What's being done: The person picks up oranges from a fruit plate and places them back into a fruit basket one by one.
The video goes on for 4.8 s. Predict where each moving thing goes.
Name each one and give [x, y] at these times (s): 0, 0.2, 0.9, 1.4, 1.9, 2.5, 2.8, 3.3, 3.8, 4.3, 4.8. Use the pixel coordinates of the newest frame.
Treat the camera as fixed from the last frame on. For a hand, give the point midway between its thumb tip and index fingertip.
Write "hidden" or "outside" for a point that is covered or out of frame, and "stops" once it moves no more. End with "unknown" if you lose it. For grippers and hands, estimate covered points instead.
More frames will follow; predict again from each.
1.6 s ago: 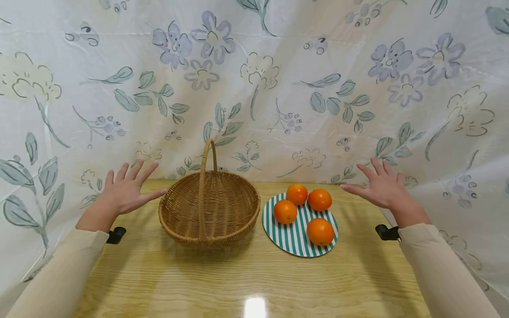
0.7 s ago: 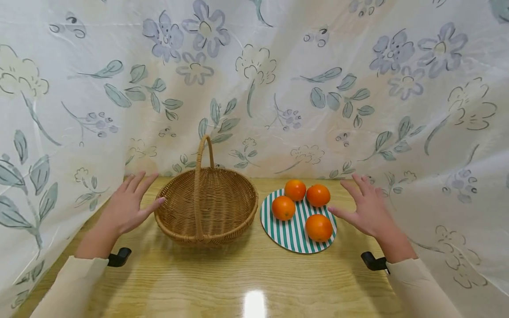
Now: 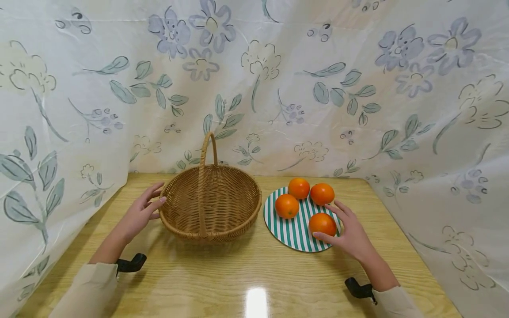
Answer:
orange: [322, 227] [322, 227] [322, 226] [321, 225] [311, 217] [295, 203] [283, 198] [265, 187] [249, 178] [235, 173] [218, 173]
right hand: [323, 219] [322, 222] [322, 223] [321, 221] [311, 216] [296, 201] [285, 194] [266, 183] [250, 174] [234, 171] [214, 171]

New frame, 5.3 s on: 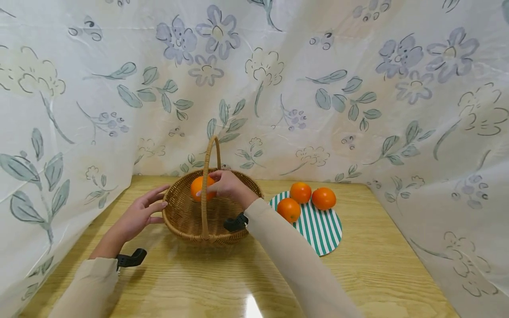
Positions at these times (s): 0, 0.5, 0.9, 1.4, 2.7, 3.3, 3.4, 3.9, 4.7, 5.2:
orange: [204, 189] [203, 200] [202, 200] [202, 202] [207, 216] stops
right hand: [204, 185] [203, 197] [203, 198] [204, 198] [277, 177] [318, 185] [322, 186] [334, 192] [328, 192] [326, 193]

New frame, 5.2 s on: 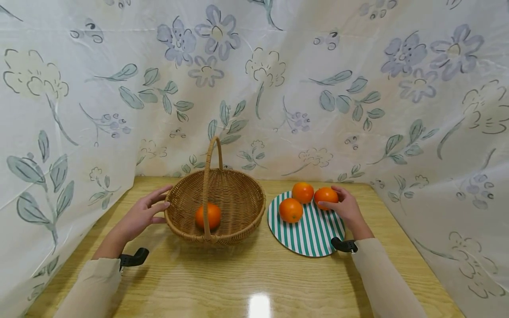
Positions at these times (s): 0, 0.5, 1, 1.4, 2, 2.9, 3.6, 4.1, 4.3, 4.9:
orange: [326, 198] [326, 199] [326, 196] [323, 200] [313, 198] [291, 183] [264, 181] [248, 177] [238, 175] [218, 176]
right hand: [329, 194] [328, 194] [328, 191] [327, 195] [315, 193] [293, 179] [267, 176] [250, 172] [241, 171] [219, 173]

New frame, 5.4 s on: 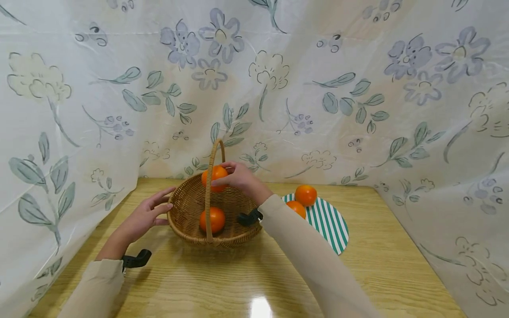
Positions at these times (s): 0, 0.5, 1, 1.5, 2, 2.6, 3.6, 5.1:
orange: [215, 179] [206, 188] [203, 197] [208, 215] stops
orange: [296, 210] [296, 210] [296, 210] [296, 210] [296, 210] [296, 210] [296, 210] [286, 229]
right hand: [216, 176] [207, 186] [203, 194] [208, 195] [227, 181] [272, 182] [298, 215] [292, 219]

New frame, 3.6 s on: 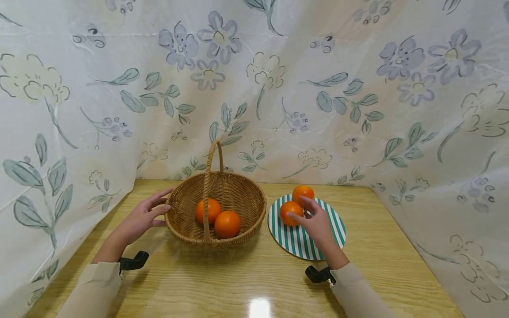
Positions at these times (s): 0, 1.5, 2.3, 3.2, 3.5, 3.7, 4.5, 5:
orange: [291, 214] [291, 214] [288, 213] [271, 209] [259, 204] [251, 200] [241, 185] [226, 179]
right hand: [296, 205] [290, 209] [289, 210] [280, 202] [269, 196] [261, 192] [240, 178] [226, 173]

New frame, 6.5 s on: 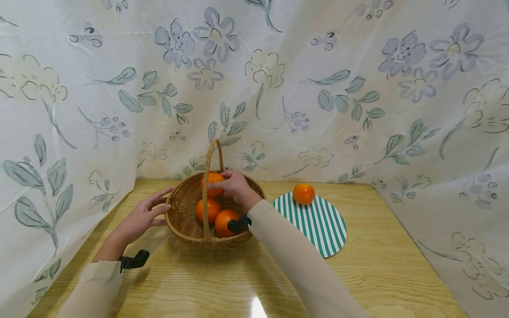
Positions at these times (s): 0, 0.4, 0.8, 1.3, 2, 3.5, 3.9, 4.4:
orange: [212, 185] [210, 185] [218, 203] stops
right hand: [213, 182] [219, 183] [223, 178] [241, 175] [273, 179] [311, 183] [307, 184] [304, 186]

